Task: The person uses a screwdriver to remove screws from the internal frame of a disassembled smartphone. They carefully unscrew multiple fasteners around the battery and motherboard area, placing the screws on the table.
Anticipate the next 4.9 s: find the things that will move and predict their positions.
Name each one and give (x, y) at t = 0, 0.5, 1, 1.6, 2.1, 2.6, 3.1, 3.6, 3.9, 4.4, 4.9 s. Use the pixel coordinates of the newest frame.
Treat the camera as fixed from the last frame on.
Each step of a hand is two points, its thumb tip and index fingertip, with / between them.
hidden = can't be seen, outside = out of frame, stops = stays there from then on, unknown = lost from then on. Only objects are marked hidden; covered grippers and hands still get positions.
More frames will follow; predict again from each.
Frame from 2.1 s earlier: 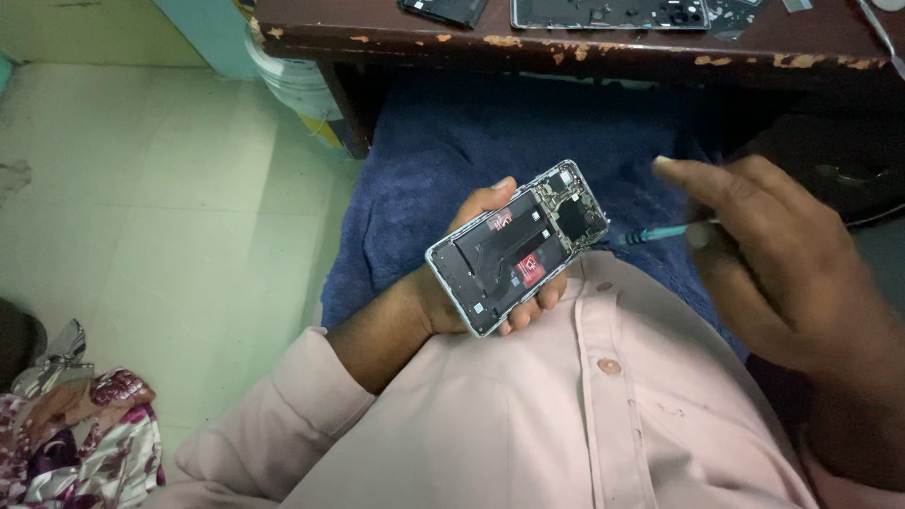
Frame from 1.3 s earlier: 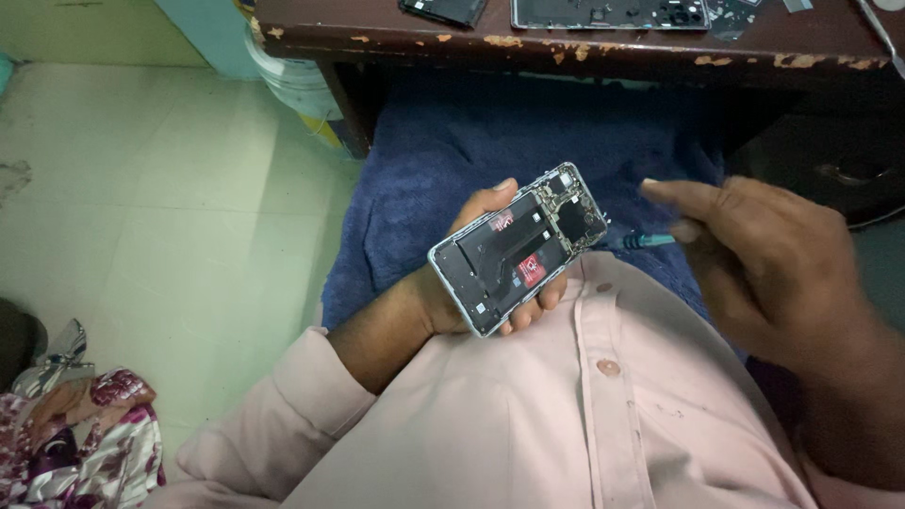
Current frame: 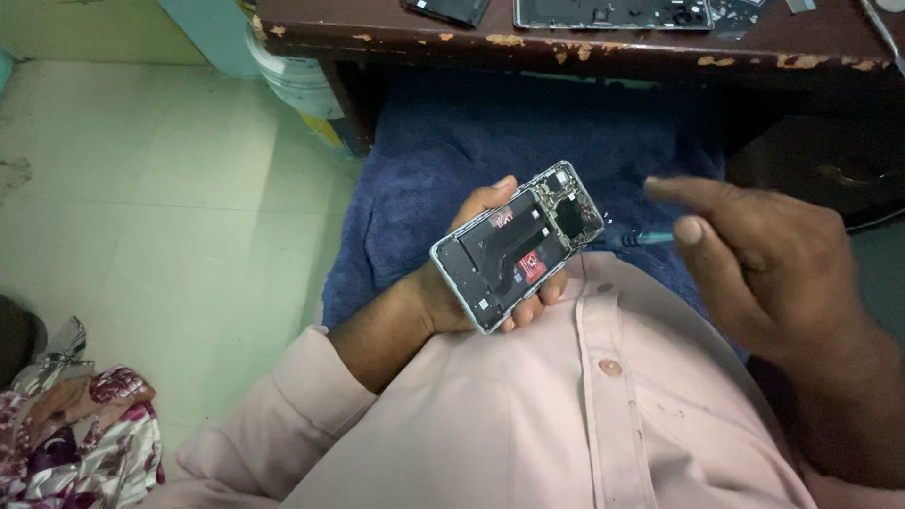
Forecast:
opened smartphone with exposed battery and motherboard: (519, 247) (516, 246) (517, 244) (523, 237) (521, 240) (518, 238) (516, 237) (514, 229) (525, 213) stops
teal precision screwdriver: (669, 236) (668, 229) (679, 230) outside outside hidden hidden hidden hidden hidden hidden
left hand: (495, 173)/(571, 241) (493, 172)/(569, 241) (493, 169)/(566, 240) (499, 163)/(567, 239) (498, 165)/(564, 241) (492, 164)/(561, 234) (492, 161)/(562, 234) (486, 162)/(566, 210) (491, 161)/(565, 177) (479, 161)/(569, 174) (484, 168)/(564, 176)
right hand: (679, 230)/(659, 196) (690, 226)/(663, 180) (686, 208)/(705, 174) outside outside outside (588, 6)/outside (570, 82)/(576, 77) (569, 265)/(566, 255) (558, 300)/(553, 286) (552, 311)/(545, 294)

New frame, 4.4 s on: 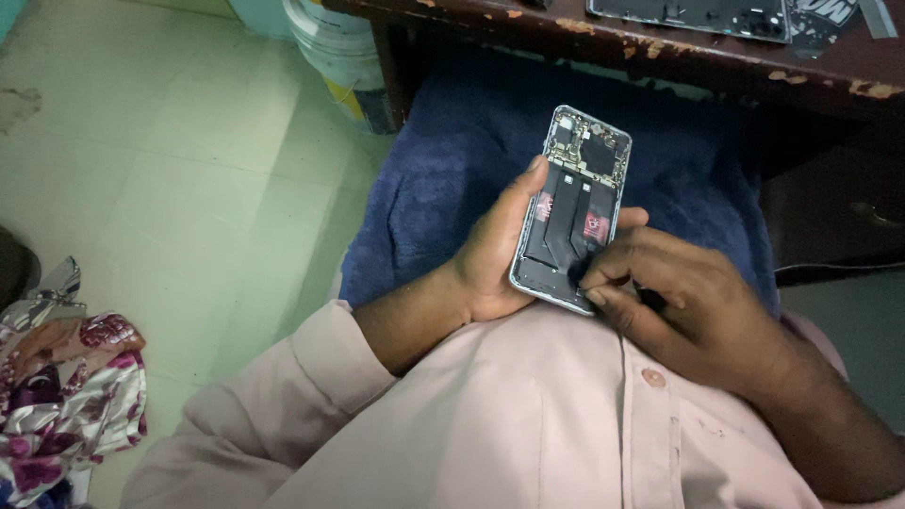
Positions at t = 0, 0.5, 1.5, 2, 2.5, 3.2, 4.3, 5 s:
right hand: (598, 304)/(594, 289) (590, 314)/(585, 296) (583, 318)/(580, 284) (601, 318)/(592, 289) (593, 330)/(581, 297) (587, 325)/(581, 303) (597, 327)/(578, 305) (695, 239)/(709, 208)

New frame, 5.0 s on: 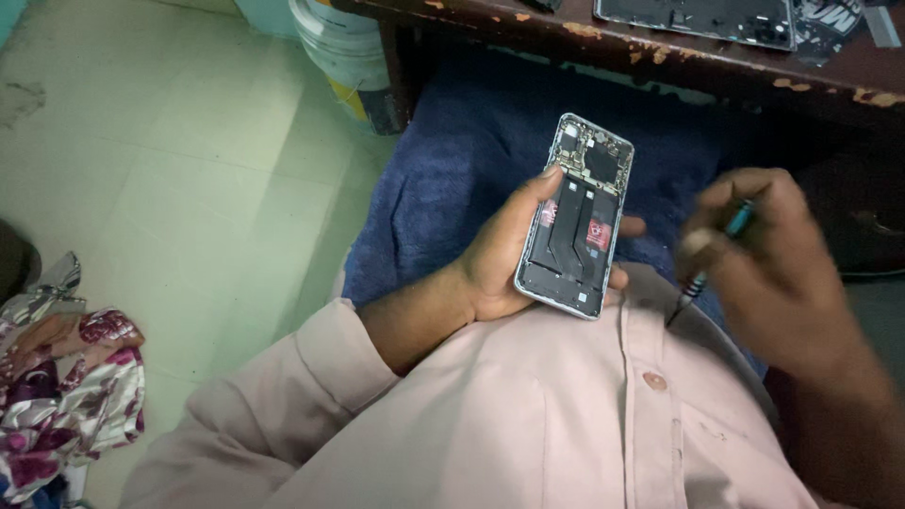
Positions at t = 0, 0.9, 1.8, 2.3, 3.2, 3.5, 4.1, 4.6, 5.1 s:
opened smartphone with exposed battery and motherboard: (574, 215) (572, 213) (581, 212) (610, 215) (607, 214) (603, 215) (593, 206) stops
teal precision screwdriver: (714, 259) (694, 277) (690, 272) (691, 270) (685, 276) (681, 290) (680, 273) stops
left hand: (551, 161)/(621, 181) (548, 162)/(620, 179) (585, 234)/(620, 198) (582, 293)/(624, 203) (582, 286)/(615, 204) (580, 260)/(615, 207) (578, 244)/(608, 197) (580, 239)/(603, 199) (579, 235)/(606, 202)
right hand: (700, 238)/(714, 206) (661, 296)/(745, 226) (655, 289)/(765, 192) (651, 289)/(751, 191) (658, 298)/(718, 222) (634, 306)/(695, 230) (641, 288)/(708, 223) (642, 287)/(708, 229) (656, 286)/(721, 229)

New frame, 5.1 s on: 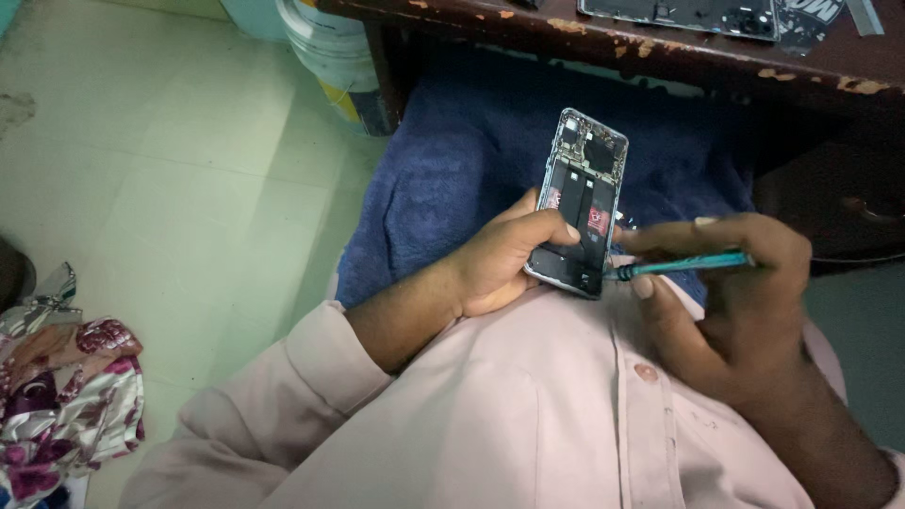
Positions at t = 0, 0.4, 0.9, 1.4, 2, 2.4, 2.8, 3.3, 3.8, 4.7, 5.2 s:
left hand: (569, 232)/(596, 199) (572, 229)/(594, 191) (569, 231)/(594, 193) (567, 230)/(591, 193) (568, 230)/(590, 192) (570, 229)/(593, 190) (569, 231)/(595, 194) (568, 228)/(590, 187) (571, 221)/(595, 189) (570, 215)/(594, 186) (574, 214)/(590, 187)
right hand: (646, 281)/(709, 223) (648, 287)/(702, 227) (630, 277)/(688, 212) (636, 284)/(696, 216) (634, 279)/(688, 216) (633, 280)/(690, 214) (634, 277)/(701, 210) (628, 285)/(686, 218) (635, 284)/(684, 225) (620, 288)/(680, 222) (629, 279)/(705, 221)

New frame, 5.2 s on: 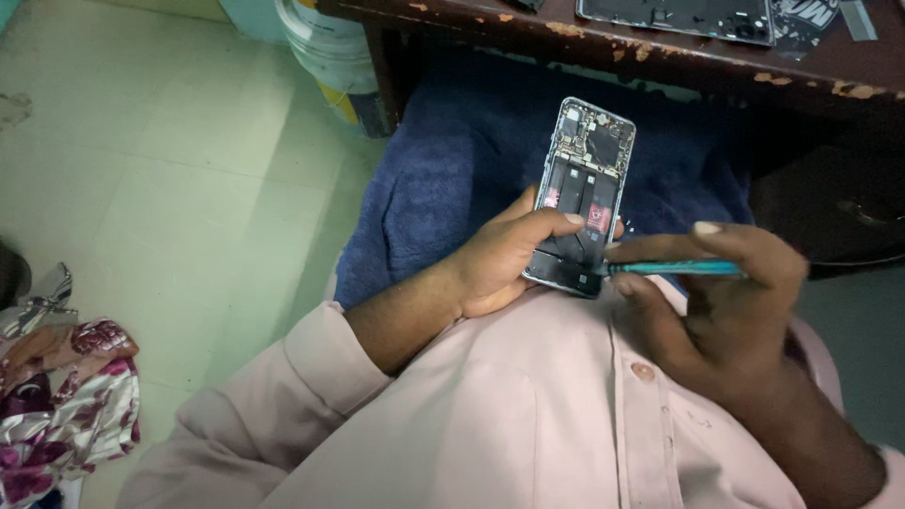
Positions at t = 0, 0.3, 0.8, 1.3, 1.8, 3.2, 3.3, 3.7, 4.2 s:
teal precision screwdriver: (665, 267) (653, 256) (628, 256) (623, 257) (628, 251) (634, 234) (635, 231) (631, 234) (630, 237)
right hand: (629, 282)/(705, 226) (617, 273)/(683, 217) (590, 278)/(631, 229) (605, 278)/(612, 235) (595, 269)/(633, 231) (593, 266)/(654, 178) (603, 258)/(653, 173) (611, 265)/(657, 184) (606, 259)/(647, 181)

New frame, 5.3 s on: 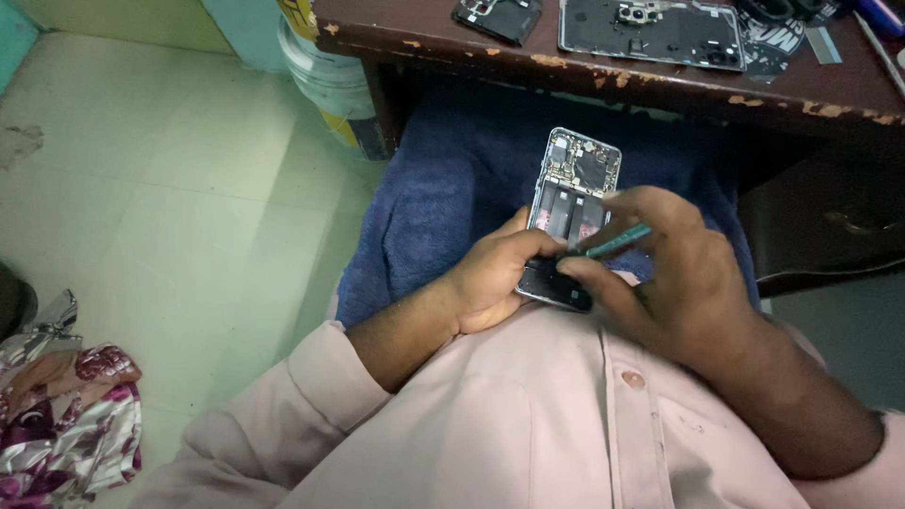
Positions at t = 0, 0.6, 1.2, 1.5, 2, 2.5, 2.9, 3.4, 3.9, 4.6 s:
opened smartphone with exposed battery and motherboard: (570, 218) (570, 219) (569, 217) (568, 218) (570, 219) (568, 222) (570, 221) (567, 218) (548, 194) (542, 194)
teal precision screwdriver: (608, 246) (602, 250) (599, 251) (601, 252) (657, 197) outside outside outside (638, 243) (618, 259)
left hand: (554, 243)/(573, 208) (556, 243)/(573, 206) (555, 240)/(573, 207) (554, 245)/(572, 206) (557, 244)/(576, 203) (557, 245)/(585, 206) (559, 245)/(581, 205) (556, 243)/(579, 202) (542, 225)/(557, 185) (543, 225)/(549, 185)
right hand: (578, 274)/(615, 189) (570, 278)/(606, 198) (575, 275)/(600, 199) (576, 278)/(607, 202) (628, 209)/(690, 111) (677, 29)/(686, 5) (639, 23)/outside (646, 17)/(657, 5) (615, 263)/(609, 266) (605, 276)/(603, 264)

